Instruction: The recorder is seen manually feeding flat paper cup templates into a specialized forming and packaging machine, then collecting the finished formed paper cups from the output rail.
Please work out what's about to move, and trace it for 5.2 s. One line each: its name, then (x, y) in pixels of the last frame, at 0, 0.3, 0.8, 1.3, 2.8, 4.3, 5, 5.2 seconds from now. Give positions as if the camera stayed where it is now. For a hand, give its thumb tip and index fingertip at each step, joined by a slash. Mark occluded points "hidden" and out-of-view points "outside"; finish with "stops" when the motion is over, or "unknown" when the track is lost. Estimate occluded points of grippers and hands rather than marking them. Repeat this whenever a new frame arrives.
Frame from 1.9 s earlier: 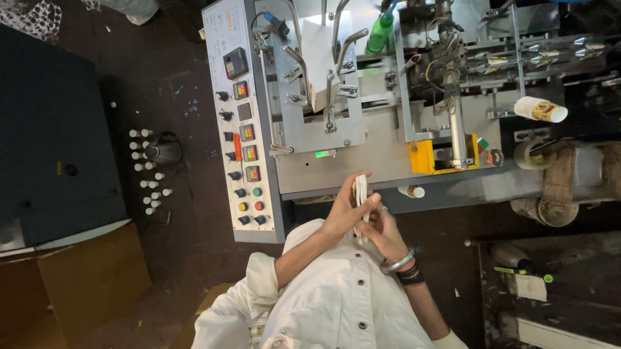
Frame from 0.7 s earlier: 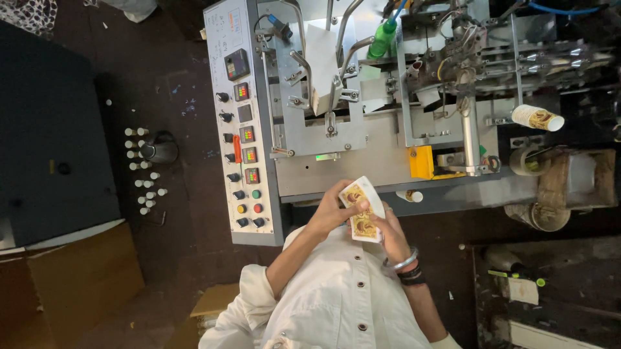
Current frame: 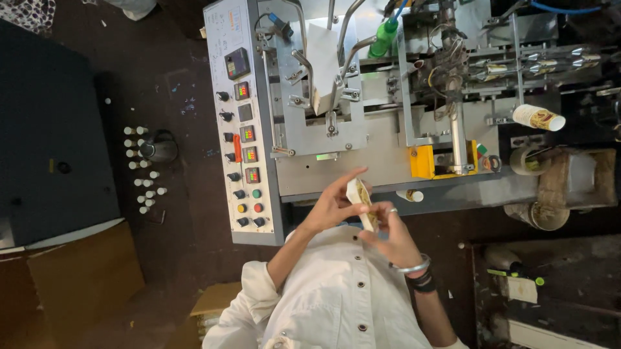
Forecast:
stack of flat paper cup templates: (363, 205) (365, 211) (360, 206) (368, 194) (367, 184) (370, 197) (365, 205) (361, 201)
left hand: (364, 211)/(363, 168) (364, 213)/(371, 186) (361, 200)/(360, 188) (360, 201)/(356, 168) (356, 188)/(370, 174) (358, 191)/(361, 177) (365, 215)/(371, 196) (367, 207)/(367, 191)
right hand: (362, 228)/(371, 208) (364, 233)/(370, 218) (361, 230)/(364, 219) (374, 208)/(383, 194) (378, 189)/(382, 174) (382, 207)/(384, 194) (358, 228)/(364, 204) (358, 225)/(363, 205)

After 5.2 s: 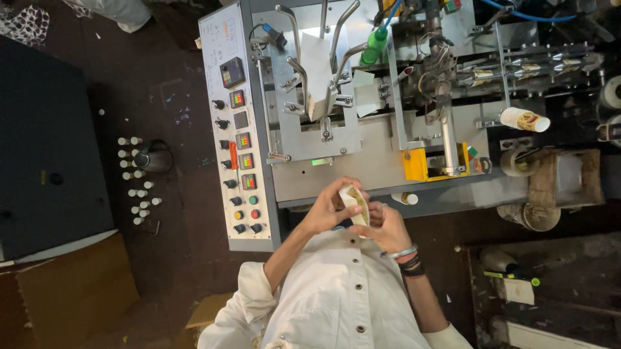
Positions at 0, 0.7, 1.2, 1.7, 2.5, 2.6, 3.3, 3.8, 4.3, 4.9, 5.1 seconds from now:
stack of flat paper cup templates: (356, 205) (352, 205) (363, 199) (364, 195) (363, 182) (364, 181) (351, 186) (352, 184) (355, 196) (351, 15) (323, 53)
left hand: (362, 210)/(361, 194) (355, 204)/(355, 185) (357, 193)/(358, 168) (368, 193)/(373, 168) (340, 186)/(350, 174) (340, 186)/(352, 172) (348, 191)/(353, 179) (349, 189)/(351, 176) (342, 191)/(350, 178) (312, 169)/(311, 159) (308, 176)/(307, 169)
right hand: (353, 229)/(358, 209) (351, 228)/(353, 217) (367, 216)/(375, 200) (361, 209)/(361, 209) (376, 186)/(386, 169) (375, 186)/(386, 170) (362, 205)/(372, 178) (371, 204)/(388, 185) (380, 193)/(369, 191) (365, 59)/(381, 30) (340, 72)/(348, 58)

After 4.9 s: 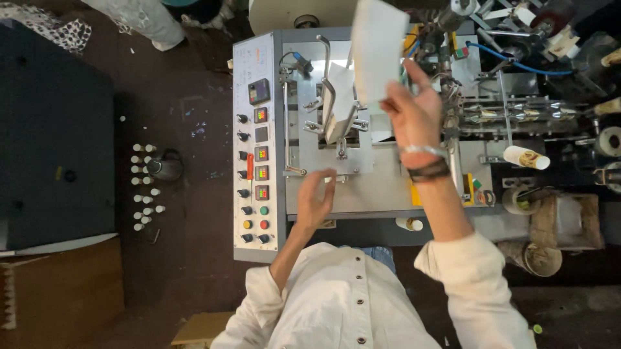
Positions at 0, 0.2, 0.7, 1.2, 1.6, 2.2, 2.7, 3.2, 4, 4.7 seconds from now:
stack of flat paper cup templates: (378, 50) (346, 81) (339, 81) (324, 90) stops
short stack of printed paper cups: (410, 224) (410, 224) (410, 224) (410, 224) (410, 224) (392, 227) (345, 207) (295, 194) stops
long stack of nested paper cups: hidden hidden hidden outside outside outside outside outside (582, 199) (439, 236)
left hand: (330, 182)/(330, 173) (326, 189)/(325, 182) (335, 126)/(333, 119) (329, 122)/(314, 123) (323, 138)/(313, 130) (357, 244)/(354, 234) (346, 218)/(340, 198) (305, 195)/(290, 189) (337, 242)/(332, 237) (386, 267)/(375, 237)
right hand: (391, 87)/(405, 65) (362, 98)/(369, 88) (409, 260)/(406, 255) (418, 269)/(415, 263) (390, 220)/(420, 213) (377, 228)/(383, 221) (333, 218)/(345, 185) (537, 223)/(555, 209) unknown

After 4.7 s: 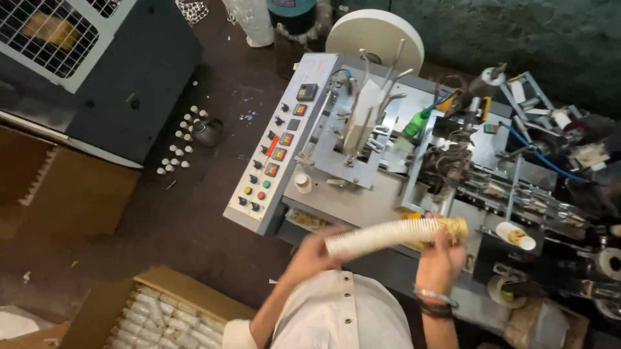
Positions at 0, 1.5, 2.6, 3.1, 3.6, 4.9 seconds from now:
long stack of nested paper cups: (393, 235) (220, 207) (267, 208) (261, 206) (270, 205) (364, 242)
short stack of printed paper cups: hidden hidden (329, 202) (324, 187) stops
left hand: (340, 254)/(343, 231) (245, 231)/(244, 213) (274, 212)/(285, 218) (268, 215)/(279, 210) (275, 209)/(288, 214) (334, 236)/(343, 239)
right hand: (428, 233)/(444, 217) (299, 189)/(313, 180) (312, 205)/(327, 201) (316, 207)/(335, 197) (319, 192)/(338, 181) (620, 335)/outside

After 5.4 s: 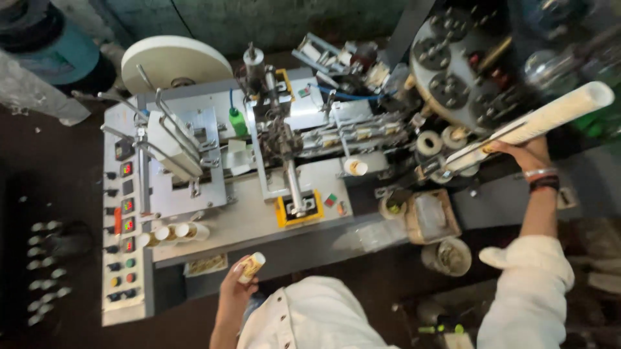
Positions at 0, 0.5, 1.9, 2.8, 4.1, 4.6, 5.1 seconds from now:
long stack of nested paper cups: (251, 268) (290, 228) hidden hidden hidden hidden hidden
long stack of nested paper cups: (539, 121) (431, 169) (218, 257) (190, 294) (216, 268) (193, 289) (194, 285)
left hand: (241, 266)/(251, 257) (283, 235)/(279, 209) (200, 305)/(199, 270) (181, 311)/(181, 280) (188, 284)/(204, 281) (179, 291)/(194, 284) (181, 291)/(194, 281)
right hand: (496, 144)/(507, 127) (415, 204)/(421, 184) (224, 256)/(226, 244) (209, 264)/(214, 247) (213, 266)/(222, 251) (223, 238)/(235, 221) (223, 255)/(234, 233)

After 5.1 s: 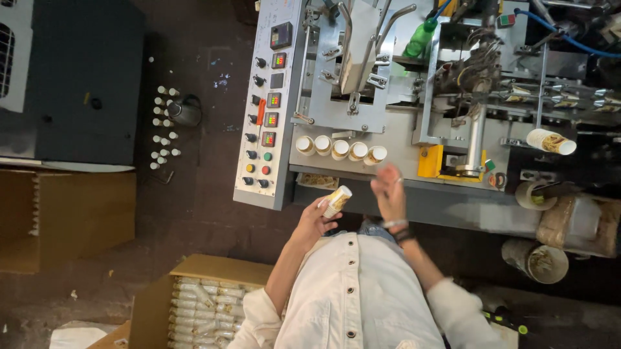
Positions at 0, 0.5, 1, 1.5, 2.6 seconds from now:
long stack of nested paper cups: (336, 202) (346, 198) (336, 203) (528, 184) hidden
stack of white and gold paper cups: (551, 142) (551, 142) (551, 142) (551, 142) (449, 219)
left hand: (326, 203)/(334, 197) (336, 193)/(346, 194) (328, 199)/(338, 195) (382, 198)/(384, 191) (453, 206)/(464, 205)
right hand: (371, 184)/(385, 166) (385, 164)/(401, 148) (370, 187)/(389, 165) (508, 180)/(532, 175) (555, 224)/(564, 199)

